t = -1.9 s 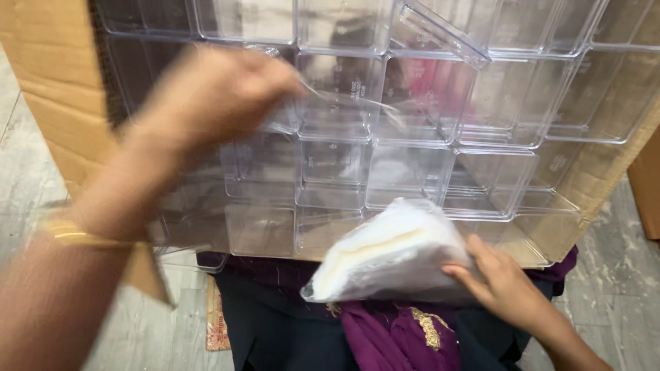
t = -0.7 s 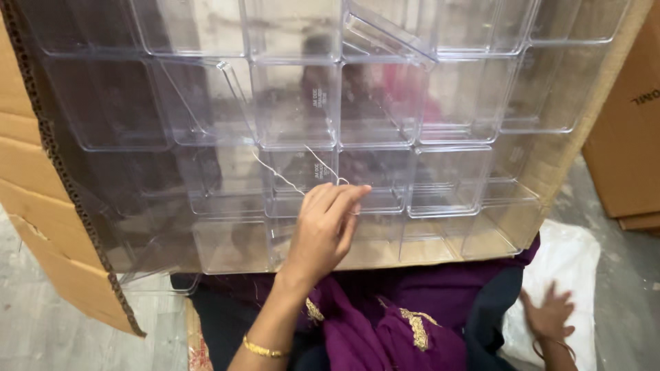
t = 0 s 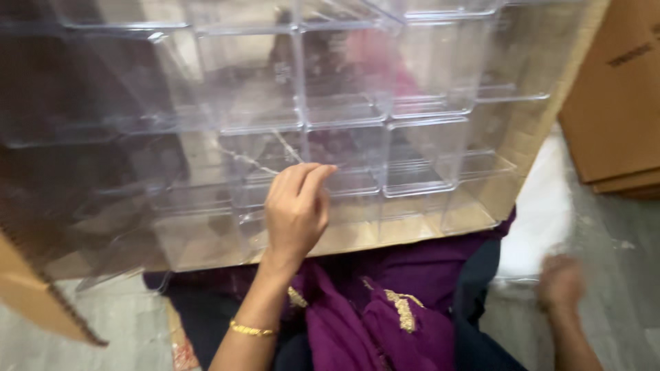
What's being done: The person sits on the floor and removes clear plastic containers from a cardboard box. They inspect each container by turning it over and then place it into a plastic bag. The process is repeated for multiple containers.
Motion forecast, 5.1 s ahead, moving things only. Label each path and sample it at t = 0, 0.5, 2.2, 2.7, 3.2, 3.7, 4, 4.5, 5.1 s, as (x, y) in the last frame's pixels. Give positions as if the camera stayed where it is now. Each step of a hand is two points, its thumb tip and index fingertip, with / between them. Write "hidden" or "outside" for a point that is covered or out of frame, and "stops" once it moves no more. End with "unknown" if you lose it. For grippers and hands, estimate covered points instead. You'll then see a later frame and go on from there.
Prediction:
white plastic bag bundle: (536, 222) (518, 244) (528, 248) stops
white string: (273, 169) (264, 170) hidden hidden hidden hidden (273, 211) (267, 208) (267, 208)
clear plastic container: hidden hidden hidden hidden hidden (348, 139) (338, 152) (338, 152) (345, 212)
clear plastic lid: (366, 8) (366, 8) hidden hidden (400, 75) (405, 112) (391, 107) (385, 106) (379, 166)
right hand: (543, 250)/(548, 259) (491, 195)/(488, 174) (558, 58)/(563, 29) (501, 23)/outside (460, 49)/outside (360, 157)/(426, 76) (351, 154)/(390, 67) (356, 151)/(390, 63) (337, 215)/(388, 138)

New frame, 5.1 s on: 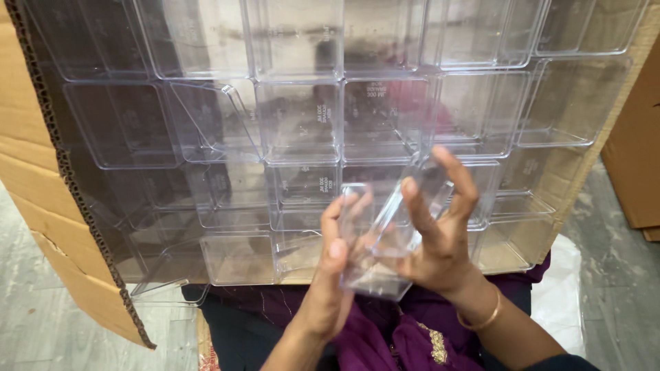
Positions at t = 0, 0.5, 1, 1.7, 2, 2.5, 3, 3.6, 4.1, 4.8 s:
white string: (301, 237) (301, 237) (301, 237) (301, 237) (296, 238) (287, 239) (277, 241) (275, 228) stops
clear plastic container: (371, 242) (361, 240) (370, 249) (394, 284) (376, 236) (432, 201) (469, 117) (393, 52) (381, 76) hidden
clear plastic lid: (407, 203) (409, 244) (402, 252) (397, 272) (381, 211) (425, 179) (464, 97) (393, 59) (381, 81) hidden
clear plastic container: hidden hidden hidden hidden hidden hidden hidden (377, 229) (339, 278) (322, 234)
left hand: (338, 239)/(347, 192) (331, 233)/(353, 195) (339, 239)/(352, 200) (389, 298)/(383, 218) (350, 226)/(340, 188) (357, 232)/(342, 198) (247, 241)/(246, 231) (382, 287)/(385, 270) (326, 309)/(292, 232) (279, 222)/(299, 191)
right hand: (363, 245)/(417, 180) (383, 317)/(429, 183) (386, 325)/(410, 196) (416, 321)/(390, 212) (389, 294)/(409, 198) (437, 242)/(468, 168) (481, 135)/(539, 65) (414, 44)/(459, 11) (377, 99)/(421, 37) (401, 249)/(388, 217)

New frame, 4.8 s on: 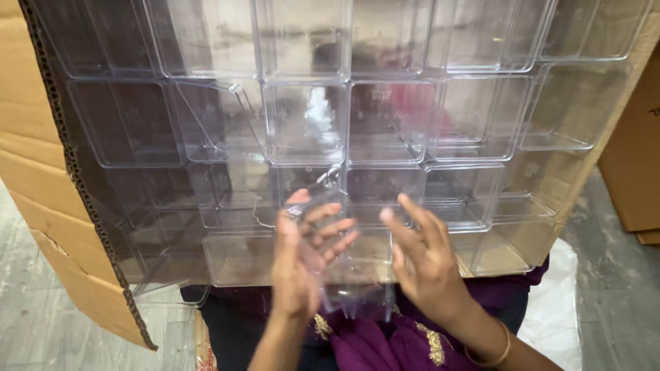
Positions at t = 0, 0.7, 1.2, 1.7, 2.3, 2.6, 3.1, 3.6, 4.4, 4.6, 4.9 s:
clear plastic container: (325, 235) (255, 239) (302, 236) (351, 240) (377, 250) (387, 251) (405, 262) (405, 261) (411, 256) (419, 218) (396, 135)
clear plastic lid: (227, 121) (231, 121) (352, 188) (419, 234) (415, 253) (425, 251) (414, 235) (415, 233) (429, 232) (435, 201) (409, 118)
left hand: (282, 223)/(302, 192) (222, 222)/(248, 185) (241, 225)/(282, 171) (296, 214)/(351, 178) (335, 225)/(365, 180) (352, 218)/(375, 180) (329, 241)/(384, 203) (318, 245)/(369, 209) (331, 237)/(379, 203) (315, 232)/(327, 186) (266, 241)/(255, 205)
right hand: (402, 250)/(390, 218) (248, 147)/(256, 115) (388, 203)/(383, 187) (396, 293)/(432, 179) (396, 325)/(423, 182) (404, 330)/(426, 187) (460, 323)/(437, 201) (407, 298)/(448, 224) (415, 290)/(446, 217) (419, 260)/(460, 180) (409, 172)/(471, 97)

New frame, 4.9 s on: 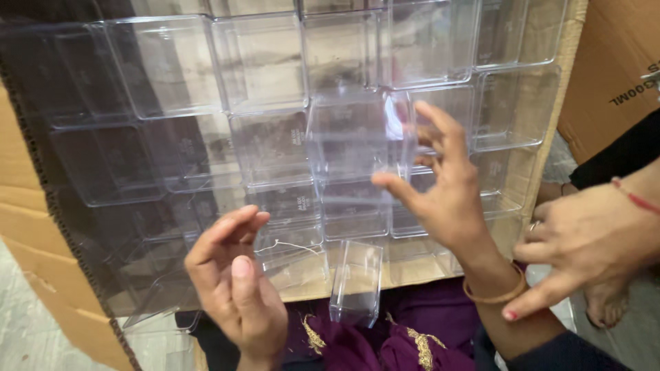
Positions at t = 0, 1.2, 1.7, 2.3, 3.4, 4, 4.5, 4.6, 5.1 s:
clear plastic container: (361, 149) (363, 138) (363, 135) (363, 137) (434, 66) (437, 39) hidden hidden hidden
clear plastic lid: (361, 134) (364, 145) (364, 142) (363, 143) (432, 71) (437, 44) hidden hidden hidden
large cardboard box of containers: (294, 149) (294, 149) (294, 149) (294, 149) (294, 149) (294, 149) (308, 149) (309, 148) (295, 145)
left hand: (244, 260)/(232, 227) (644, 325)/(644, 259) unknown
right hand: (377, 182)/(423, 108) (380, 160)/(424, 107) (380, 160)/(421, 107) (381, 160)/(417, 111) (433, 77)/outside (454, 70)/(502, 1) (559, 76)/(599, 29) (556, 73)/(596, 26) (556, 63)/(548, 36)

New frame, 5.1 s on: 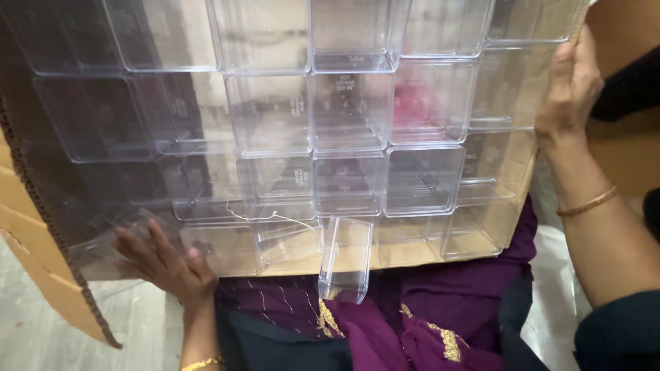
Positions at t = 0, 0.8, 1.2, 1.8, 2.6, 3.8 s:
large cardboard box of containers: (294, 124) (320, 133) (310, 133) (313, 122) (310, 123) (302, 135)
left hand: (188, 244)/(146, 216) (266, 108)/(245, 60) (246, 260)/(217, 235) (245, 247)/(222, 215) (252, 246)/(233, 220) (254, 243)/(236, 213)
right hand: (567, 49)/(561, 24) (605, 82)/(591, 104) (586, 49)/(566, 82) (581, 21)/(559, 53) (582, 9)/(561, 17) (606, 79)/(573, 84)

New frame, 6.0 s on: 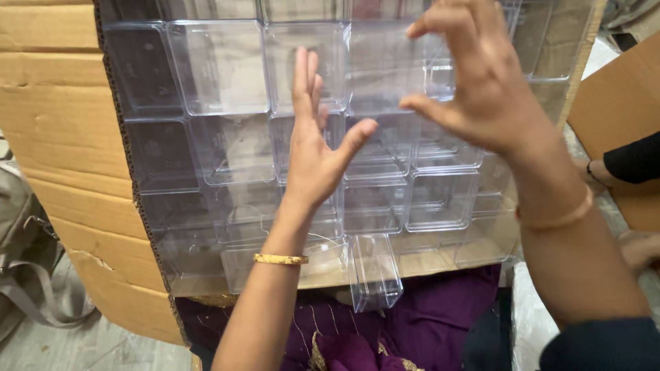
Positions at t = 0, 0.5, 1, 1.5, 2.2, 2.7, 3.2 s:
clear plastic container: (387, 67) (372, 77) (312, 131) (260, 177) (390, 242) (396, 238) (388, 235)
clear plastic lid: (374, 272) (374, 272) (374, 272) (367, 292) (438, 255) (514, 259) (435, 242)
left hand: (376, 128)/(307, 54) (372, 117)/(303, 42) (385, 35)/outside (200, 179)/(225, 123) (365, 228)/(394, 191) (366, 213)/(390, 184) (370, 213)/(389, 184)

